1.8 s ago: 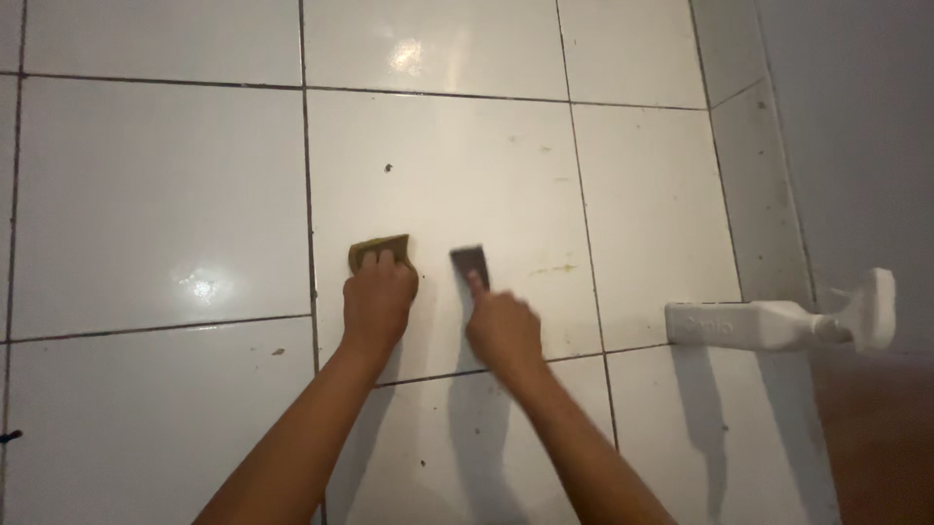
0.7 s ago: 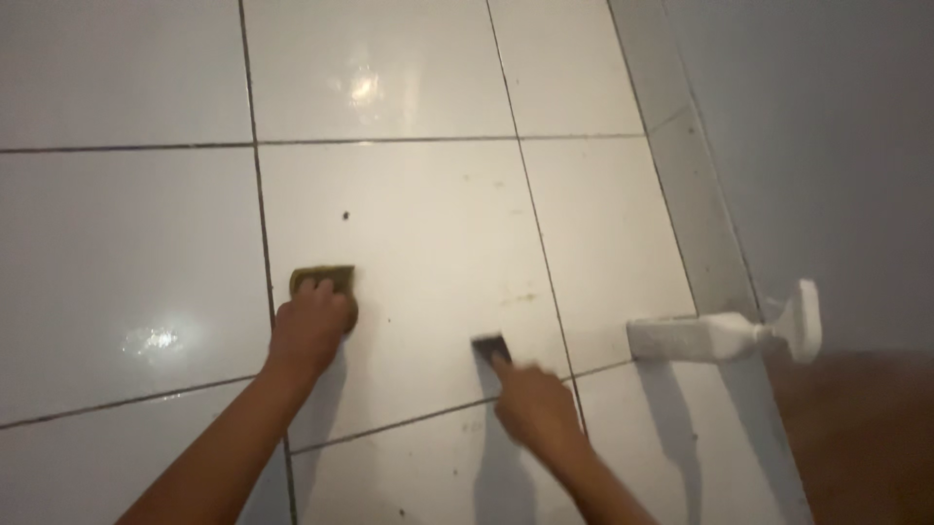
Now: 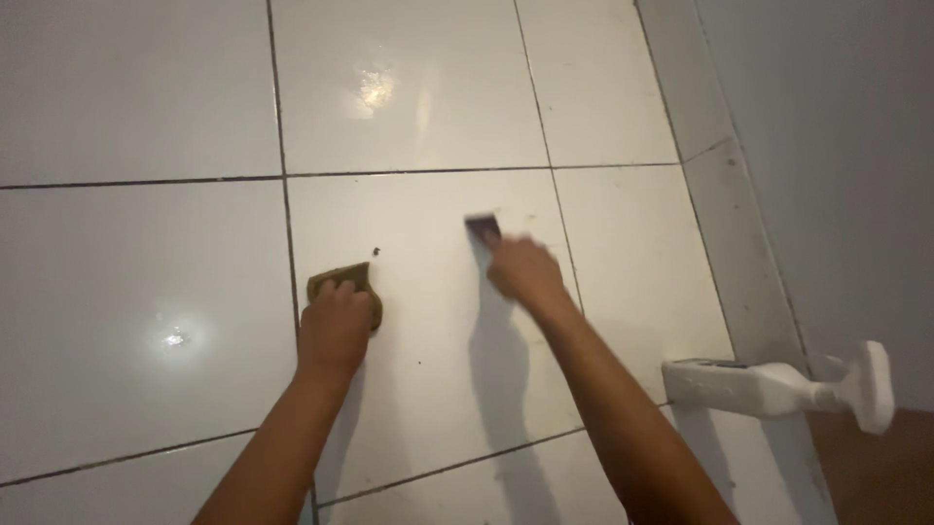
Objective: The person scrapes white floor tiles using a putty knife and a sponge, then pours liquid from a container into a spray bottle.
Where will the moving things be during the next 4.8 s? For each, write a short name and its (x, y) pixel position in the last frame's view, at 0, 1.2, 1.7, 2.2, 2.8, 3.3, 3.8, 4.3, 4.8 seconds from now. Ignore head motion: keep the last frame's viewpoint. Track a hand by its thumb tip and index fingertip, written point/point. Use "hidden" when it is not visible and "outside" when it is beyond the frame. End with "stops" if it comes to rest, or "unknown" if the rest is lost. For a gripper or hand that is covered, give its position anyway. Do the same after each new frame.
olive green sponge: (344, 289) (344, 268) (344, 277) (340, 272) (345, 277) (338, 276) (341, 285) stops
dark putty knife: (487, 235) (441, 239) (422, 238) (426, 275) (430, 272) (610, 355) (535, 325) (427, 262) (428, 246)
right hand: (509, 264)/(489, 238) (463, 271)/(442, 238) (439, 274)/(425, 254) (450, 316)/(432, 282) (444, 302)/(426, 267) (637, 375)/(634, 360) (557, 346)/(549, 329) (454, 274)/(439, 264) (449, 254)/(445, 252)

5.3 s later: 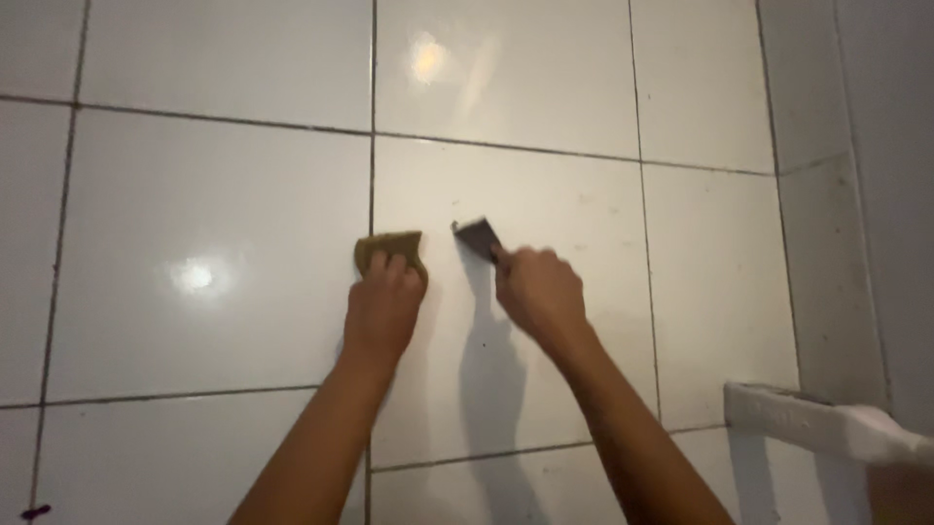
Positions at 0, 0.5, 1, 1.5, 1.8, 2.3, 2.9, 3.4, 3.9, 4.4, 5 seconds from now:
olive green sponge: (391, 255) (395, 256) (395, 255) (395, 250) (388, 250) (358, 280) (375, 302) (377, 305) (357, 325) (308, 335) (308, 339)
dark putty knife: (483, 244) (485, 247) (484, 248) (467, 212) (477, 344) (453, 352) (472, 240) (503, 267) (479, 322) (414, 370) (411, 356)
left hand: (399, 289)/(404, 288) (406, 287)/(409, 290) (403, 291)/(408, 292) (402, 283)/(406, 285) (400, 282)/(402, 282) (368, 314)/(372, 315) (367, 347)/(372, 341) (368, 348)/(371, 347) (354, 368)/(361, 354) (327, 374)/(320, 362) (327, 374)/(323, 365)
right hand: (506, 265)/(498, 256) (498, 267)/(495, 265) (494, 270)/(494, 267) (477, 234)/(483, 248) (483, 395)/(490, 351) (471, 393)/(461, 349) (488, 263)/(492, 268) (516, 298)/(513, 291) (504, 369)/(493, 336) (434, 413)/(424, 367) (439, 401)/(424, 358)

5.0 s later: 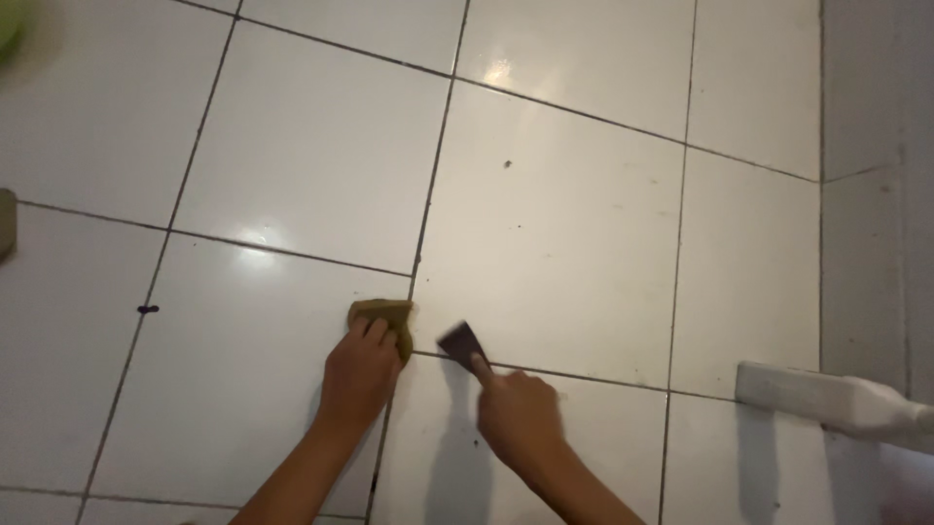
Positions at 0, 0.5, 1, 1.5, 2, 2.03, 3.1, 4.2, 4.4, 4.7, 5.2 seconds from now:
olive green sponge: (379, 322) (384, 324) (488, 348) (397, 263) (461, 252) (449, 245) (543, 241) (538, 202) (502, 145) (532, 200) (465, 156)
dark putty knife: (468, 350) (451, 296) (546, 304) (631, 363) (614, 370) (615, 370) (616, 370) (570, 347) (575, 340) (574, 340) (559, 177)
left hand: (392, 356)/(389, 347) (396, 362)/(392, 353) (483, 380)/(486, 369) (411, 300)/(409, 303) (466, 281)/(467, 283) (460, 283)/(462, 282) (535, 261)/(539, 257) (532, 231)/(538, 230) (504, 176)/(508, 174) (531, 225)/(535, 224) (467, 182)/(470, 189)
right hand: (491, 393)/(479, 353) (462, 340)/(462, 298) (552, 340)/(553, 314) (633, 397)/(635, 374) (619, 405)/(617, 378) (618, 405)/(616, 379) (619, 403)/(615, 378) (569, 388)/(570, 355) (578, 379)/(576, 350) (574, 382)/(573, 350) (563, 215)/(559, 182)

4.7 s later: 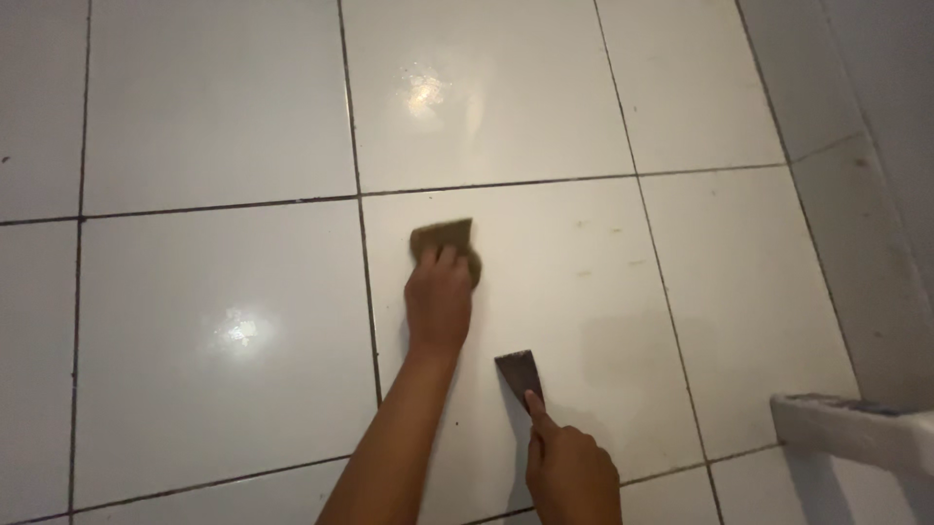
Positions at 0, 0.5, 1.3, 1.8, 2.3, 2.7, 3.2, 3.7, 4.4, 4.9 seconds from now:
olive green sponge: (445, 246) (360, 223) (351, 233) (339, 221) stops
dark putty knife: (525, 384) (462, 219) (459, 228) (440, 233) (415, 270) (413, 255) (418, 258) (424, 248) (418, 202) (415, 210)
left hand: (452, 273)/(455, 270) (371, 248)/(377, 255) (364, 253)/(369, 262) (351, 248)/(359, 252) (352, 246)/(358, 251) (354, 251)/(361, 254) stops
right hand: (533, 434)/(529, 393) (474, 259)/(466, 223) (470, 258)/(462, 229) (450, 267)/(444, 237) (426, 304)/(417, 271) (428, 296)/(418, 260) (429, 296)/(420, 260) (438, 282)/(431, 250) (427, 233)/(422, 206) (430, 239)/(423, 210)

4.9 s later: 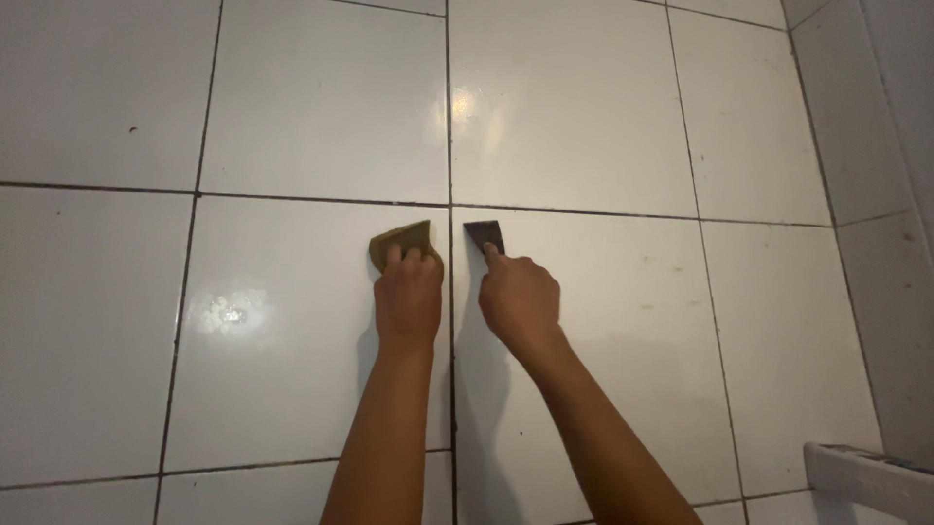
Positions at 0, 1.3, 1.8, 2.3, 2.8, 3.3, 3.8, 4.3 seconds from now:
olive green sponge: (404, 246) (393, 277) (381, 221) (324, 225) (320, 289) (330, 315) (345, 318) (347, 318)
dark putty knife: (487, 244) (492, 334) (511, 394) (441, 333) (462, 381) (476, 358) (414, 392) (413, 396)
left hand: (421, 278)/(427, 281) (404, 301)/(407, 309) (386, 253)/(390, 238) (329, 256)/(334, 259) (330, 319)/(336, 323) (337, 344)/(342, 350) (352, 341)/(356, 347) (351, 342)/(358, 347)
right hand: (501, 274)/(493, 244) (504, 364)/(490, 328) (521, 437)/(515, 397) (451, 378)/(441, 340) (470, 424)/(462, 378) (488, 394)/(477, 352) (428, 445)/(414, 392) (430, 449)/(415, 398)

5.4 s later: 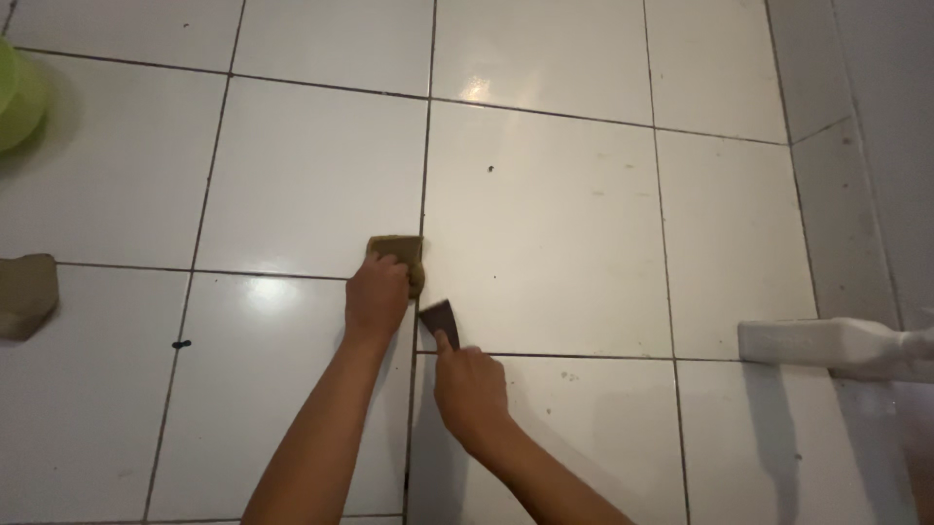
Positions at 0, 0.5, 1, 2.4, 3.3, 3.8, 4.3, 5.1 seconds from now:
olive green sponge: (395, 258) (398, 259) (396, 265) (557, 290) (484, 226) (570, 215) (593, 254) (598, 211)
dark putty knife: (442, 328) (455, 341) (460, 337) (697, 377) (675, 369) (675, 361) (674, 303) (672, 269)
left hand: (398, 276)/(401, 283) (402, 277)/(403, 283) (400, 286)/(401, 291) (554, 316)/(557, 312) (490, 251)/(488, 252) (564, 239)/(566, 239) (589, 281)/(592, 277) (601, 229)/(602, 233)
right hand: (458, 371)/(445, 329) (472, 394)/(459, 350) (470, 380)/(459, 343) (698, 413)/(699, 385) (674, 410)/(676, 380) (675, 402)/(674, 373) (679, 335)/(668, 311) (689, 300)/(671, 283)

